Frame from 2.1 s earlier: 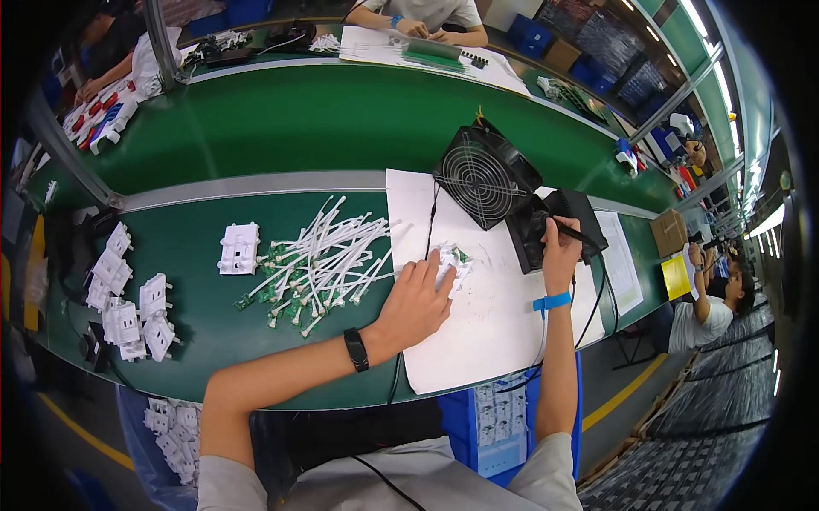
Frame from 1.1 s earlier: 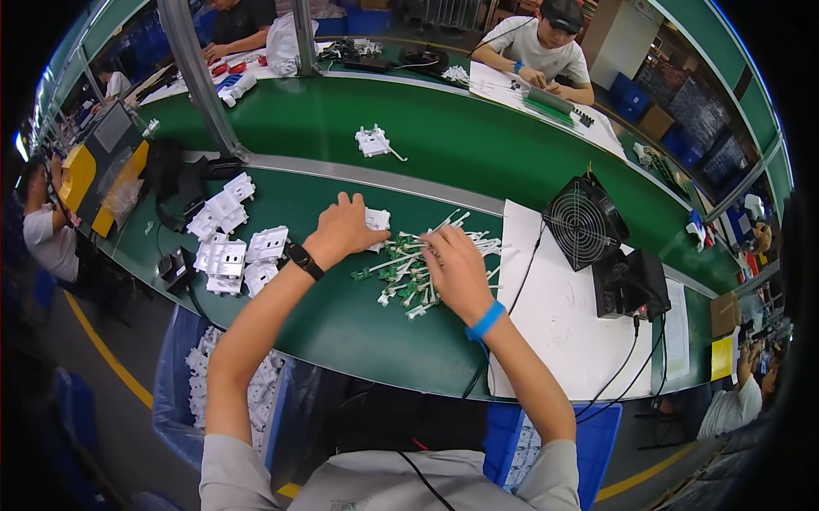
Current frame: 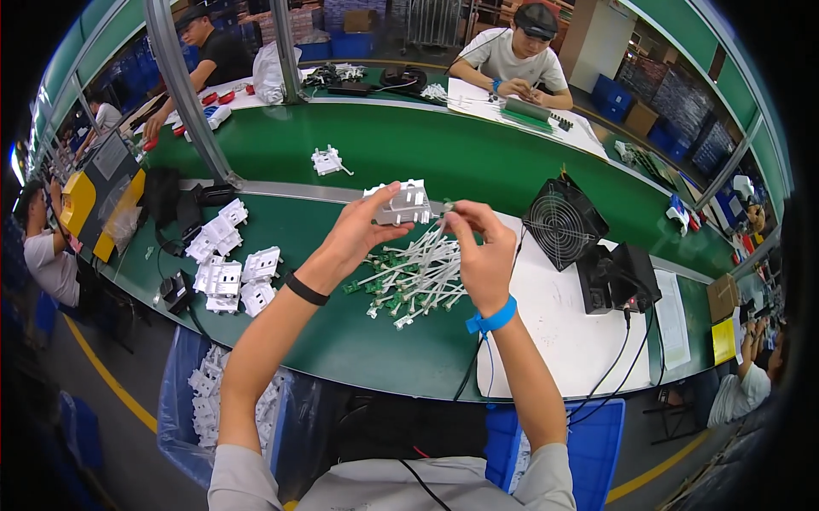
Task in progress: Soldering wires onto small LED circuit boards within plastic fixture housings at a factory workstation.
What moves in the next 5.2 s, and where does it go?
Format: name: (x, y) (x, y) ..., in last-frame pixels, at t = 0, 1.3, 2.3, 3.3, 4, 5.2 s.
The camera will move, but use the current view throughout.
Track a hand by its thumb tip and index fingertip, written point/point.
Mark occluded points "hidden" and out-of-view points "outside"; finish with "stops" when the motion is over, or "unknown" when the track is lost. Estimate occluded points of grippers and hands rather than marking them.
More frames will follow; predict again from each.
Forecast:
black soldering iron: (626, 277) (626, 277) (626, 277) (628, 278) (604, 311) (594, 315)
white plastic housing: (402, 203) (451, 250) (508, 275) (543, 299) stops
small green LED board with white wire: (447, 210) (464, 243) (511, 270) (543, 301) stops
left hand: (393, 186)/(402, 196) (454, 244)/(452, 231) (508, 274)/(506, 254) (530, 316)/(543, 296) (524, 317)/(537, 302) (524, 319)/(538, 302)
right hand: (448, 216)/(450, 206) (476, 240)/(480, 232) (521, 301)/(519, 289) (612, 267)/(614, 268) (599, 302)/(601, 308) (585, 310)/(590, 314)

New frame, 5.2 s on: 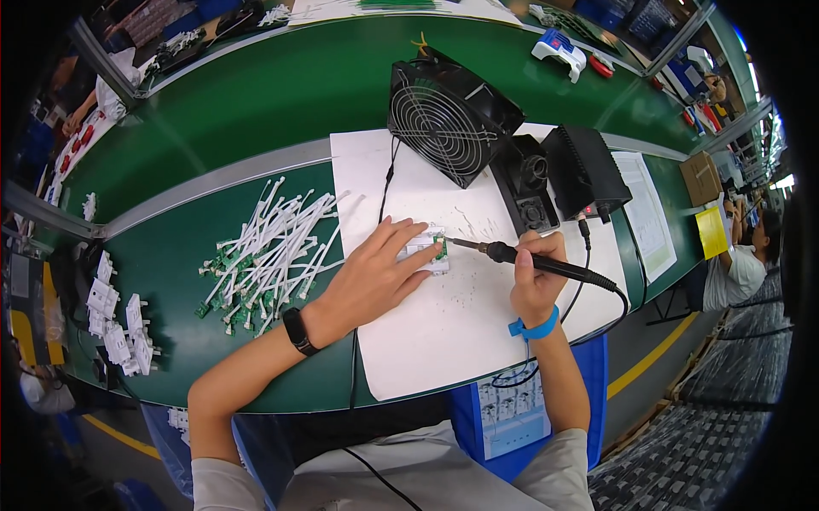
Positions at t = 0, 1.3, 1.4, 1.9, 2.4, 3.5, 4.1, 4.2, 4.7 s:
black soldering iron: (527, 259) (542, 262) (543, 262) (538, 263) (533, 266) (538, 269) (543, 252) (534, 253) (503, 260)
white plastic housing: (425, 252) (413, 234) (414, 235) (413, 232) (413, 234) (414, 233) (421, 231) stops
small green LED board with white wire: (440, 247) (428, 234) (427, 234) (427, 232) (427, 234) (428, 232) (436, 216) stops
left hand: (424, 274)/(438, 246) (404, 256)/(415, 221) (404, 256)/(415, 221) (401, 254)/(417, 225) (400, 255)/(415, 225) (402, 254)/(416, 228) (414, 264)/(425, 226) (421, 267)/(426, 230) (435, 270)/(429, 236)
right hand: (513, 248)/(523, 251) (505, 251)/(514, 251) (504, 251)/(514, 250) (494, 254)/(504, 252) (489, 257)/(501, 254) (496, 256)/(507, 254) (527, 236)/(534, 231) (520, 240)/(528, 235) (488, 247)/(497, 242)

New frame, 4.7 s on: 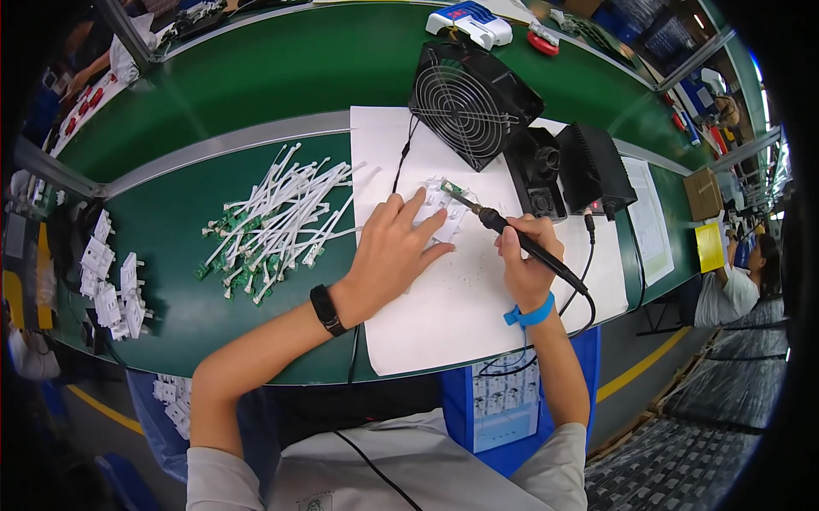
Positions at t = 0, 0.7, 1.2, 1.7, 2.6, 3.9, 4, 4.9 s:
black soldering iron: (517, 236) (524, 225) (540, 231) (532, 236) (598, 184) (580, 171) stops
white plastic housing: (439, 211) (442, 211) (442, 211) (439, 210) (436, 209) (94, 164) stops
white plastic housing: (129, 272) (129, 272) (129, 272) (129, 272) (129, 272) (129, 272) (129, 272) (169, 329)
small green LED board with white wire: (452, 189) (455, 190) (456, 189) (450, 189) (429, 189) (92, 177) stops
left hand: (443, 248)/(440, 213) (443, 247)/(438, 213) (440, 246)/(438, 214) (440, 246)/(438, 212) (444, 247)/(440, 212) (151, 234)/(135, 207) (148, 278)/(140, 240) (169, 236)/(223, 262)
right hand: (498, 228)/(507, 224) (516, 214)/(517, 217) (532, 216)/(533, 224) (522, 219)/(527, 230) (597, 171)/(596, 180) (297, 238)/(291, 222) (279, 221)/(275, 210) (203, 306)/(211, 300)

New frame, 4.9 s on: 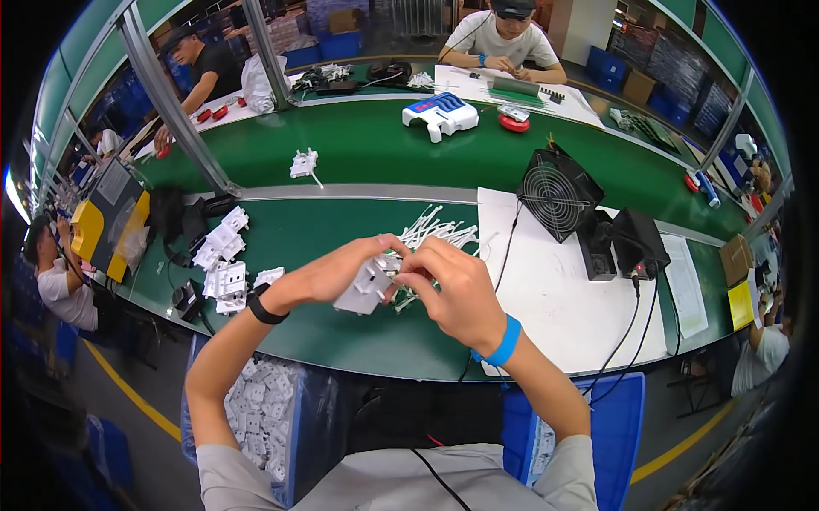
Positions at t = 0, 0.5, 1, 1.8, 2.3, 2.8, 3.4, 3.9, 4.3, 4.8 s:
black soldering iron: (630, 241) (630, 241) (630, 241) (630, 241) (632, 245) (622, 275) (595, 293) (593, 292) (592, 293) (599, 303)
white plastic housing: (366, 286) (397, 317) (445, 285) (509, 266) (524, 286) (528, 274) stops
small green LED board with white wire: (393, 273) (427, 312) (464, 292) (522, 262) (533, 287) (535, 275) (532, 281) stops
left hand: (383, 228)/(406, 261) (442, 266)/(429, 316) (461, 287)/(449, 283) (518, 264)/(508, 260) (529, 289)/(519, 273) (515, 296)/(530, 267) (504, 295)/(530, 277) stops
right hand: (404, 276)/(414, 272) (431, 310)/(435, 301) (462, 290)/(462, 288) (552, 274)/(550, 270) (619, 233)/(621, 234) (615, 266)/(616, 266) (585, 287)/(589, 290) (583, 286)/(587, 290) (581, 287)/(585, 289) (589, 296)/(593, 301)

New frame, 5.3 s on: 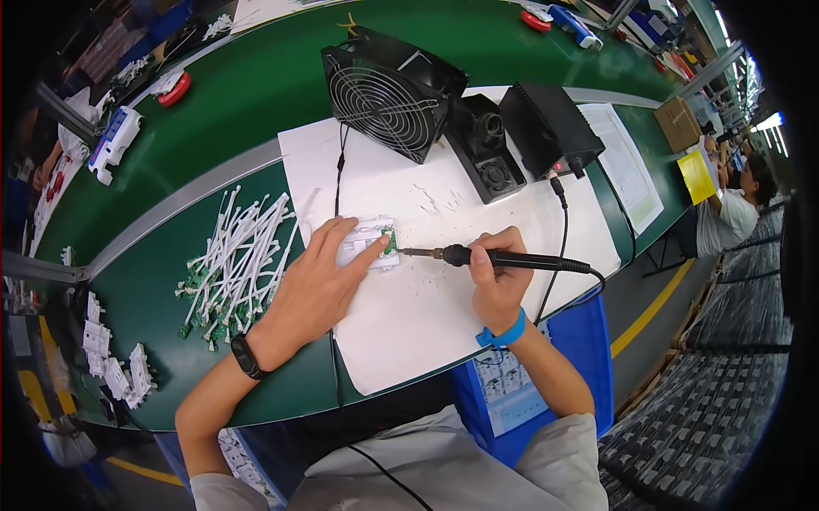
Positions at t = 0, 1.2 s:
black soldering iron: (491, 258) (514, 250)
right hand: (468, 246)/(479, 251) (495, 233)/(504, 238)

